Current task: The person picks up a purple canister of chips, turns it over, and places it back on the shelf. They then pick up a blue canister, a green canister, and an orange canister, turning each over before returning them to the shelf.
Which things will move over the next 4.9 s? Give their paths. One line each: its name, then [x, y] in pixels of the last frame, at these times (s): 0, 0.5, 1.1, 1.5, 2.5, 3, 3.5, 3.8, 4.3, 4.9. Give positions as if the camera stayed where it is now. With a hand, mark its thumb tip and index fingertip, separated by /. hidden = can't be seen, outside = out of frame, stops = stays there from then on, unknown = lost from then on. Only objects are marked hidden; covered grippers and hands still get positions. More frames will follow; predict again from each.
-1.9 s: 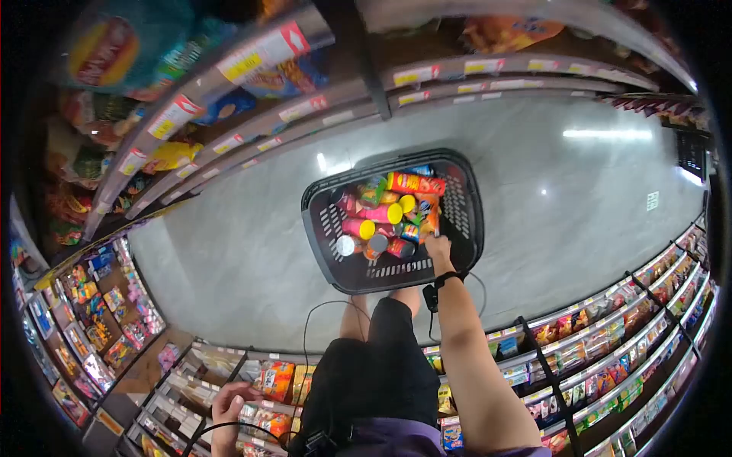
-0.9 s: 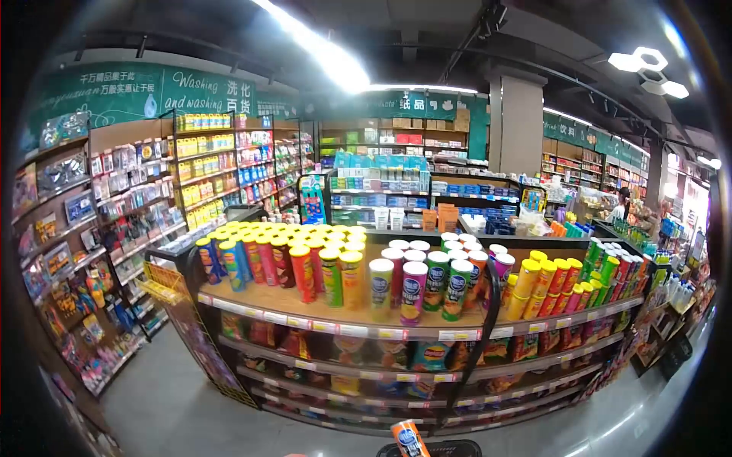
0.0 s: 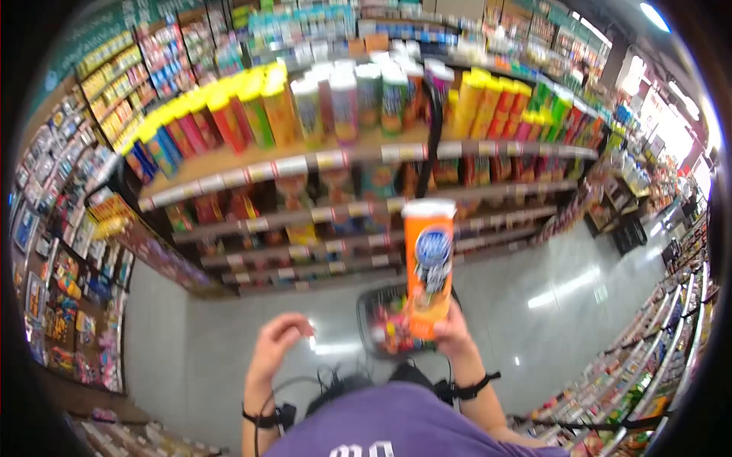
orange chip canister: [429, 270] [510, 258] [527, 257] [511, 240] [452, 210] [464, 195] [471, 175] [470, 169] [448, 150] [422, 145]
left hand: [300, 333]/[304, 321] [363, 299]/[365, 293] [406, 277]/[405, 274] [384, 263]/[385, 261] [324, 222]/[330, 222] [346, 203]/[350, 204] [385, 174]/[385, 178] [395, 168]/[394, 171] [431, 162]/[428, 155] [430, 148]/[422, 147]
right hand: [437, 328]/[420, 287] [516, 293]/[497, 278] [531, 284]/[516, 273] [516, 266]/[503, 257] [450, 233]/[447, 233] [463, 216]/[458, 214] [477, 194]/[470, 189] [479, 189]/[468, 183] [469, 171]/[448, 165] [448, 184]/[438, 156]

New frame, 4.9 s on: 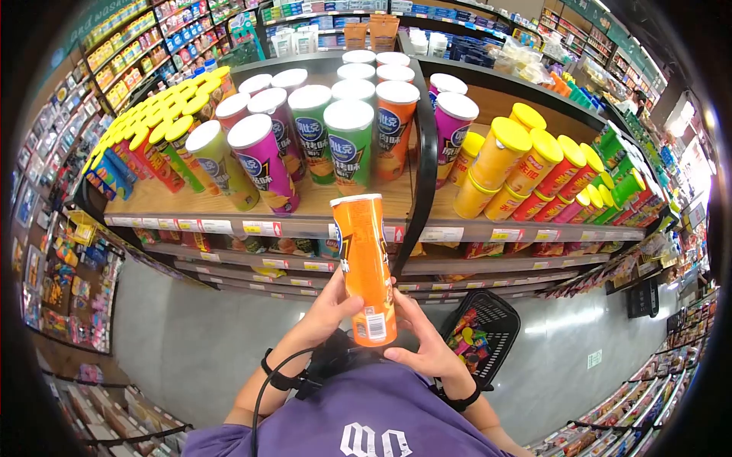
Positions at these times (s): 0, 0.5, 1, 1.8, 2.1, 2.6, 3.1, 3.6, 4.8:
orange chip canister: [366, 271] [324, 277] [325, 280] [320, 284] [317, 284] [317, 281] [315, 280] [312, 279] [317, 284]
left hand: [364, 300]/[373, 261] [285, 279]/[350, 257] [285, 276]/[353, 258] [279, 276]/[349, 262] [276, 278]/[347, 262] [277, 275]/[346, 260] [275, 273]/[344, 259] [274, 272]/[341, 257] [279, 275]/[345, 268]
right hand: [384, 354]/[391, 293] [398, 352]/[387, 318] [405, 348]/[392, 320] stops

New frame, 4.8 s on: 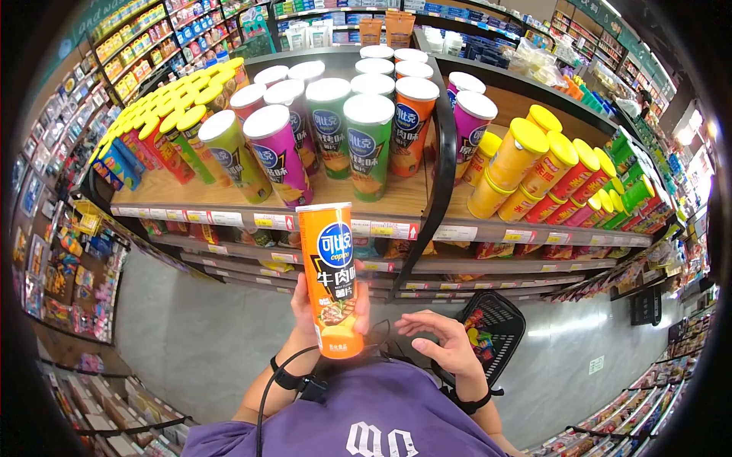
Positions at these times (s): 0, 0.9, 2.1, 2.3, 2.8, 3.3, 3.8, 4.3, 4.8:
orange chip canister: [332, 280] [331, 296] [334, 293] [332, 293] [349, 282] [414, 283] [411, 288] [402, 282] [382, 269]
left hand: [293, 270]/[361, 265] [291, 288]/[361, 276] [294, 287]/[359, 272] [294, 289]/[356, 272] [302, 276]/[367, 274] [346, 320]/[389, 276] [329, 320]/[379, 282] [326, 314]/[371, 281] [306, 292]/[350, 264]
right hand: [413, 345]/[404, 317] [431, 336]/[423, 314] [440, 329]/[429, 311] [438, 328]/[427, 311] [416, 337]/[411, 298] [412, 334]/[420, 280] [416, 334]/[410, 286] [411, 330]/[403, 283] [390, 319]/[386, 269]

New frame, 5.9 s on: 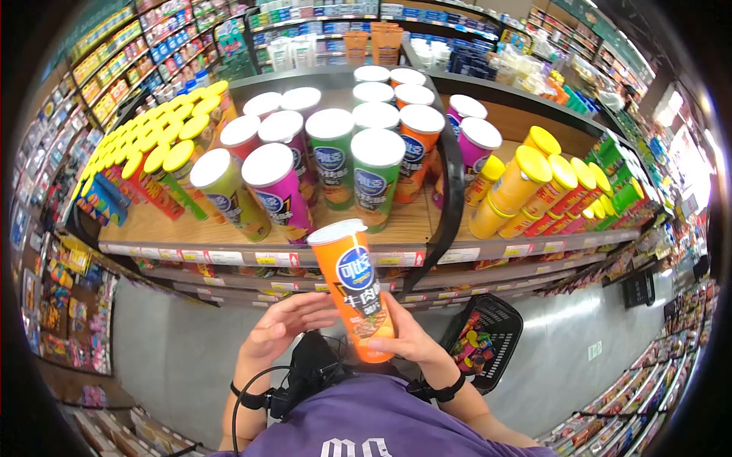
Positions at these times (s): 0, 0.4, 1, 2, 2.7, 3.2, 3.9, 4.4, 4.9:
orange chip canister: [355, 291] [349, 286] [339, 282] [373, 277] [430, 299] [432, 306] [427, 311] [424, 315] [420, 312]
left hand: [280, 330]/[325, 294] [270, 328]/[316, 286] [261, 319]/[306, 281] unknown
right hand: [365, 345]/[363, 287] [358, 341]/[359, 280] [349, 335]/[347, 276] [370, 332]/[377, 274] [437, 350]/[434, 295] [436, 356]/[437, 301] unknown

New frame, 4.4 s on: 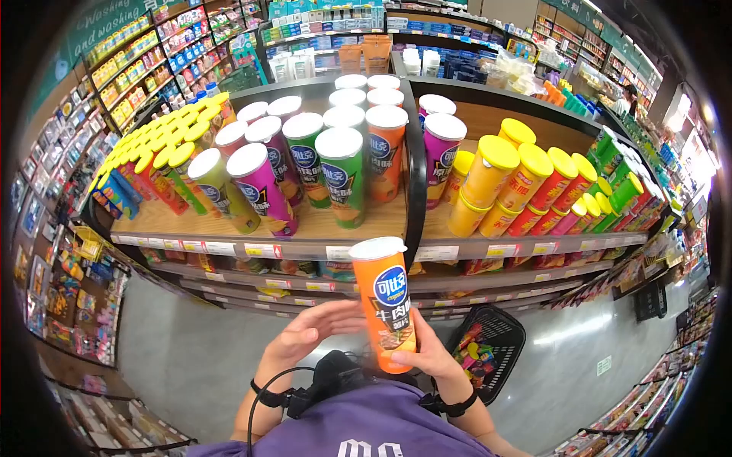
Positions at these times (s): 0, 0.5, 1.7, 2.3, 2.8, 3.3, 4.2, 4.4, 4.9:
orange chip canister: [387, 305] [383, 303] [345, 298] [373, 259] [382, 193] [386, 183] [386, 175] stops
left hand: [313, 337]/[356, 302] [311, 330]/[355, 299] [313, 301]/[352, 288] [357, 298]/[331, 237] [332, 205]/[334, 149] [345, 192]/[347, 150] [347, 188]/[349, 146] [345, 190]/[348, 144] [292, 310]/[297, 309]
right hand: [388, 357]/[391, 302] [384, 351]/[390, 296] [384, 314]/[384, 274] [358, 284]/[360, 222] [358, 200]/[370, 159] [365, 169]/[377, 145] [371, 173]/[385, 117] [392, 196]/[414, 138] [440, 370]/[439, 369]

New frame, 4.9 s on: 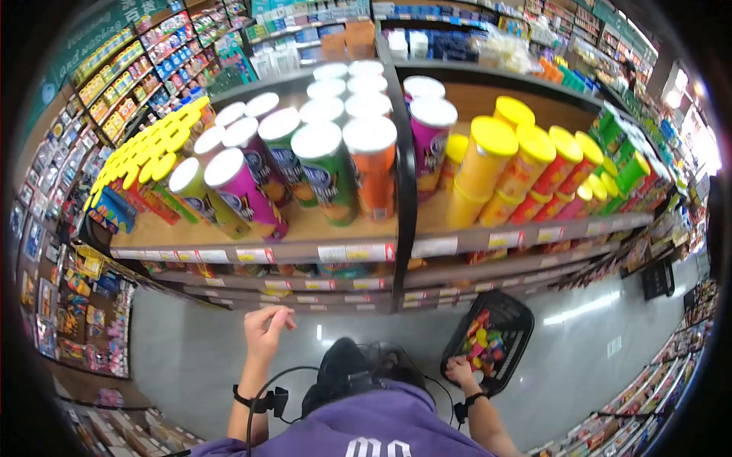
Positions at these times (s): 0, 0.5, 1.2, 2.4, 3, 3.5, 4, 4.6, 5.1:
green chip canister: [287, 155] [287, 155] [287, 155] [286, 156] [234, 127] [244, 175] [270, 172] [307, 183] [308, 181]
left hand: [286, 317]/[291, 315] [272, 347]/[277, 344] [257, 351]/[259, 342] [275, 152]/[275, 110] [221, 138]/[210, 81] [224, 192]/[219, 127] [253, 193]/[251, 137] [297, 197]/[299, 149] [298, 193]/[299, 147]
right hand: [448, 362]/[447, 360] [441, 412]/[440, 411] [449, 395]/[449, 391] [333, 230]/[336, 223] [330, 201]/[336, 204] [328, 203]/[337, 206] [349, 215]/[356, 217] [360, 240]/[366, 240] [340, 251]/[350, 240]

